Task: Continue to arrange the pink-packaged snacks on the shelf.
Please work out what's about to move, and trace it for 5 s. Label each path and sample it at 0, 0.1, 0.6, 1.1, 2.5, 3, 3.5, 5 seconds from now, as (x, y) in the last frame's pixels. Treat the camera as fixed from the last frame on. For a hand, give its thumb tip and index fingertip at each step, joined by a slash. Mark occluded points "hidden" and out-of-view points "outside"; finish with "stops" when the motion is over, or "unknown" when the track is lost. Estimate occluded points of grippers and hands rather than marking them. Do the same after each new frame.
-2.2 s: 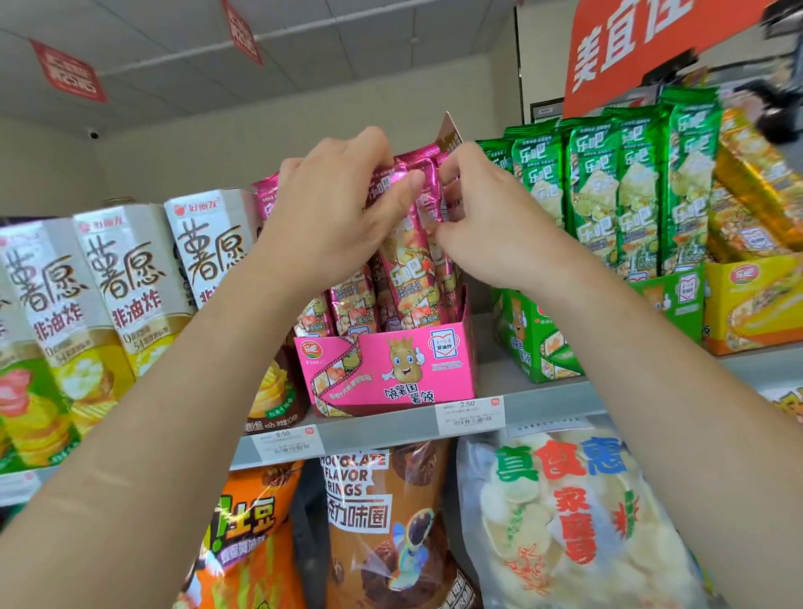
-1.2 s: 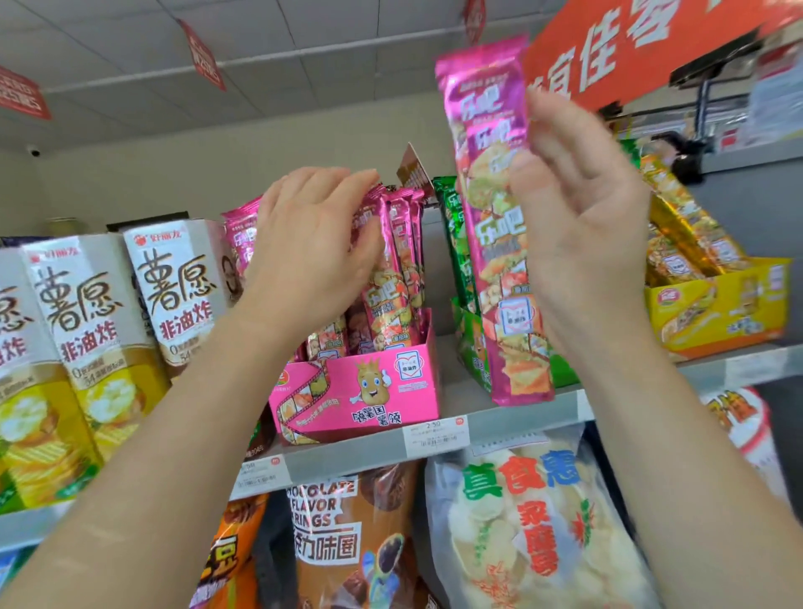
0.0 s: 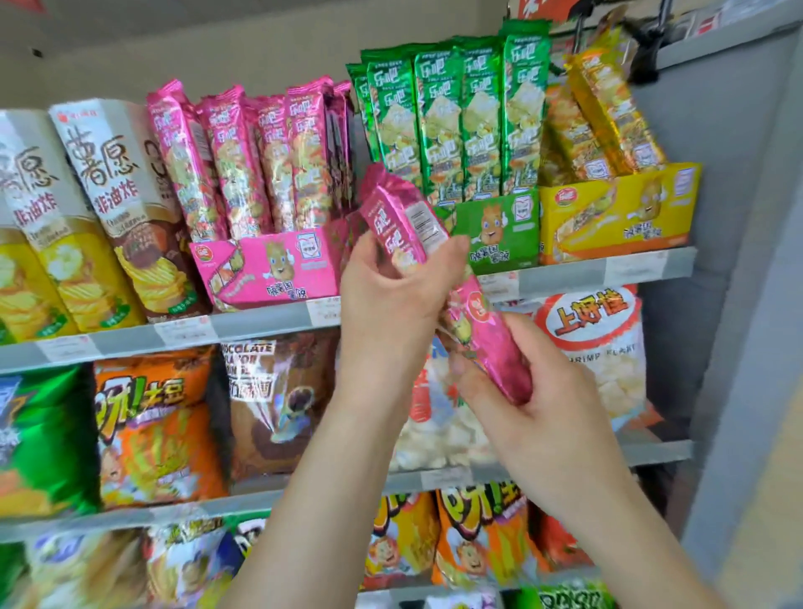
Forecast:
long pink snack pack: (449, 286) (456, 296) (462, 359) (464, 379) (449, 399) (432, 403) (396, 364) outside
long pink snack pack: (311, 173) (311, 173) (311, 173) (311, 173) (311, 173) (311, 173) (311, 173) (314, 190)
left hand: (462, 242)/(435, 241) (472, 259)/(458, 261) (449, 306)/(428, 300) (423, 325)/(440, 317) (416, 336)/(413, 334) (353, 311)/(376, 308) (356, 261)/(376, 271) (303, 108)/(305, 71)
right hand: (452, 364)/(461, 346) (462, 370)/(476, 347) (533, 435)/(487, 405) (541, 505)/(538, 466) (526, 525)/(519, 459) (481, 535)/(521, 478) (462, 468)/(434, 427) outside

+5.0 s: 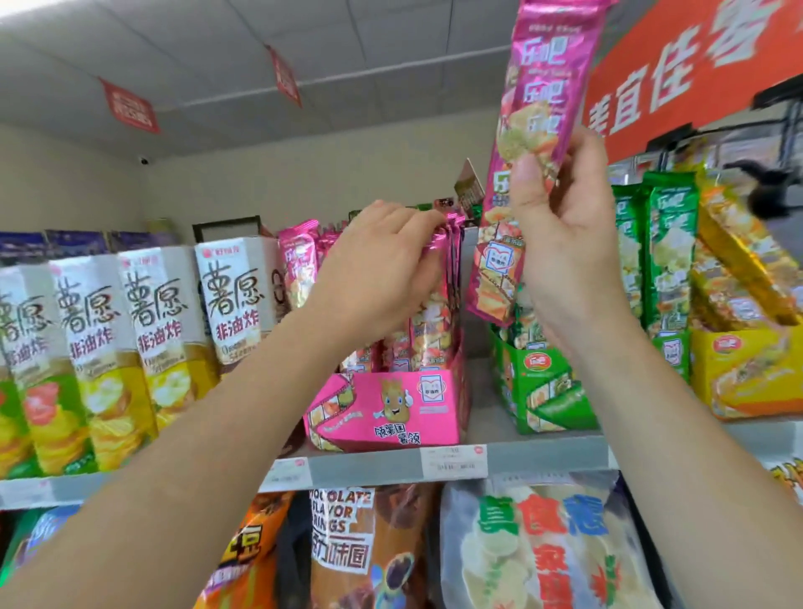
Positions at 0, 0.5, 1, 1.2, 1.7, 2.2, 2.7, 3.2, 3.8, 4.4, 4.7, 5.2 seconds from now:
long pink snack pack: (529, 157) (443, 248) (446, 295) hidden hidden hidden hidden hidden hidden hidden hidden hidden
long pink snack pack: hidden hidden hidden (435, 285) (423, 294) (442, 183) (493, 343) (573, 482) (655, 597) (676, 575) outside outside
long pink snack pack: (430, 320) (411, 318) (404, 325) (395, 327) (382, 327) (377, 330) (378, 340) (347, 305) stops
left hand: (435, 246)/(435, 211) (422, 251)/(411, 219) (433, 236)/(433, 217) (409, 236)/(419, 219) (386, 235)/(394, 230) (386, 241)/(389, 227) (418, 186)/(415, 164) (471, 310)/(503, 332) (617, 495)/(562, 459) (703, 564)/(634, 527) (596, 511)/(590, 532) (557, 545)/(536, 504)
right hand: (516, 159)/(525, 143) (425, 253)/(447, 216) (452, 294)/(443, 249) (444, 290)/(452, 218) (432, 286)/(443, 271) (450, 186)/(473, 160) (482, 294)/(484, 261) (657, 510)/(544, 463) outside/(655, 604) outside outside outside

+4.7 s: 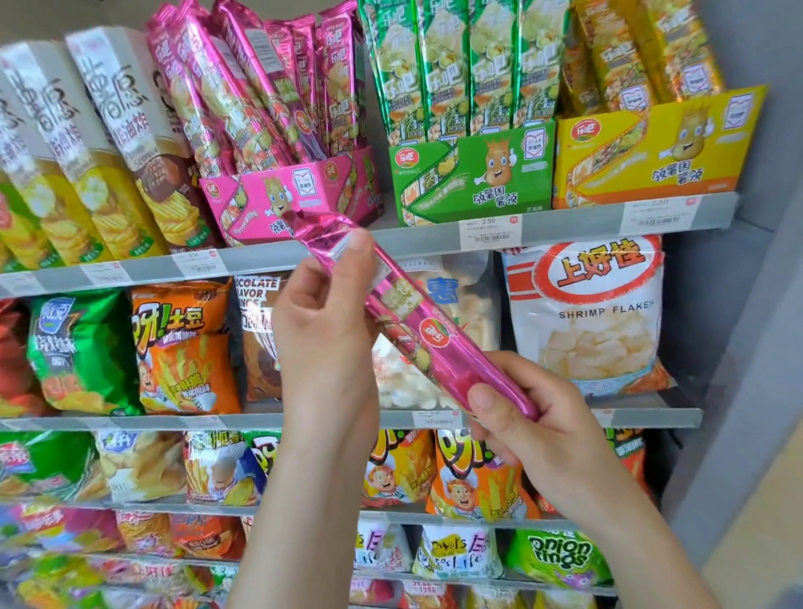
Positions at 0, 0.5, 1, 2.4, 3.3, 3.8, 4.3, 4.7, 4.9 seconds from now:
long pink snack pack: (414, 320) (414, 343) (412, 319) (346, 203) outside (334, 76) hidden hidden hidden
long pink snack pack: hidden hidden hidden hidden hidden hidden hidden (338, 103) (310, 80)
long pink snack pack: (241, 113) (241, 113) (241, 113) (241, 113) (266, 144) (281, 139) (286, 142) (273, 147) (270, 149)
left hand: (362, 236)/(367, 257) (335, 262)/(351, 253) (457, 325)/(433, 303) (366, 180)/(364, 169) (203, 33)/(202, 5) (252, 15)/outside (279, 3)/outside (240, 2)/(262, 10) (228, 5)/(250, 11)
right hand: (479, 392)/(448, 370) (509, 381)/(474, 363) (524, 357)/(469, 359) (377, 341)/(390, 277) outside (311, 102)/(316, 81) (324, 99)/(331, 61) (321, 54)/(365, 48) (292, 35)/(294, 41)

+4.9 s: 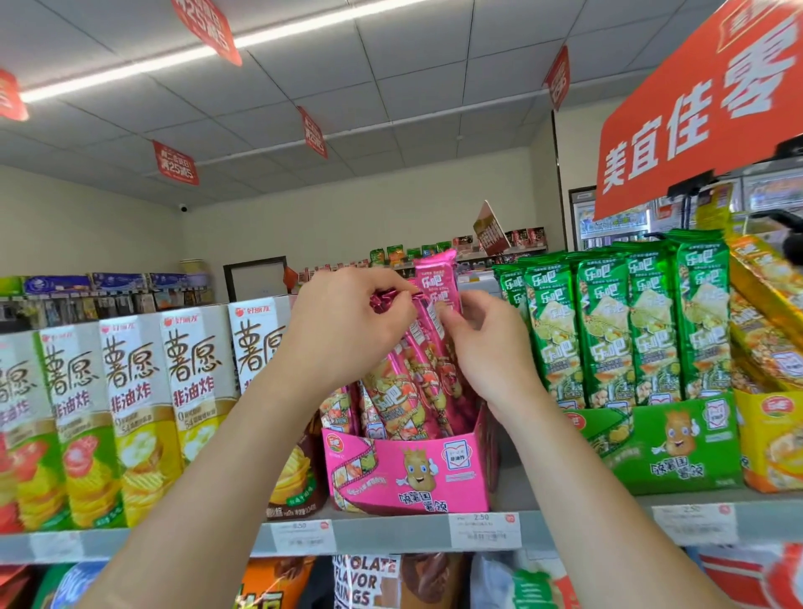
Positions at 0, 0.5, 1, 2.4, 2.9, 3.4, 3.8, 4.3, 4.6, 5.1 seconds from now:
long pink snack pack: (448, 333) (544, 293) (632, 518) outside outside outside outside outside outside outside
long pink snack pack: (395, 392) (398, 378) (396, 372) stops
left hand: (403, 288)/(415, 288) (443, 271)/(435, 255) (549, 359)/(569, 380) outside/(687, 600) outside/(623, 538) outside outside/(609, 552) outside outside outside
right hand: (438, 299)/(433, 300) (569, 237)/(531, 237) (601, 439)/(584, 418) outside outside outside outside outside outside outside

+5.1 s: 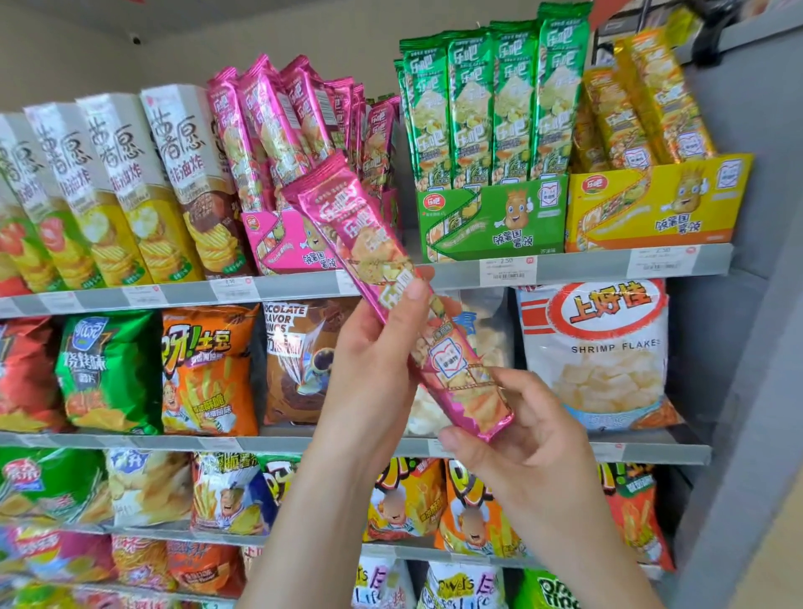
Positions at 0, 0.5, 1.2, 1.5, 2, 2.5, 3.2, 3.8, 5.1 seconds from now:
long pink snack pack: (401, 299) (401, 282) (326, 156) (318, 91) (365, 30) (356, 3) outside (349, 72) hidden
long pink snack pack: (282, 144) (282, 144) (282, 144) (282, 144) (282, 144) (282, 144) (278, 159) (273, 162) (312, 137)
left hand: (422, 287)/(439, 283) (403, 242)/(416, 259) (338, 143)/(292, 52) (336, 77)/(302, 38) (327, 1)/(354, 10) unknown
right hand: (440, 441)/(464, 377) (469, 405)/(461, 350) (349, 141)/(366, 103) (286, 41)/outside outside unknown

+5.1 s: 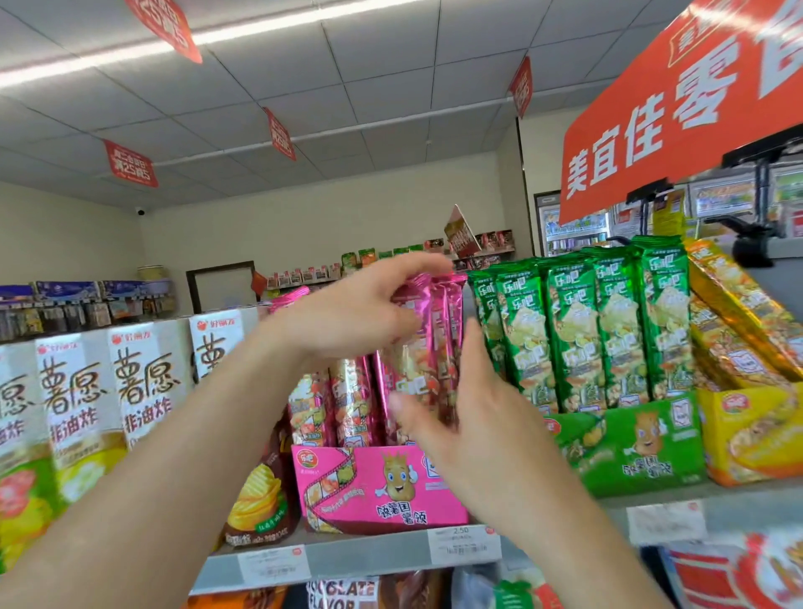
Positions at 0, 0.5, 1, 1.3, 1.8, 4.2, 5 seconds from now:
long pink snack pack: (412, 370) (450, 362) (445, 359) (451, 340) (454, 362) stops
long pink snack pack: hidden (399, 388) (397, 390) (402, 384) (405, 390) outside outside
left hand: (415, 325)/(456, 268) (452, 302)/(452, 271) (409, 334)/(420, 297) (405, 314)/(403, 295) (420, 336)/(391, 304) outside/(474, 582) outside
right hand: (383, 398)/(456, 303) (405, 408)/(428, 364) (399, 401)/(457, 327) (423, 376)/(458, 304) (425, 396)/(463, 323) outside unknown

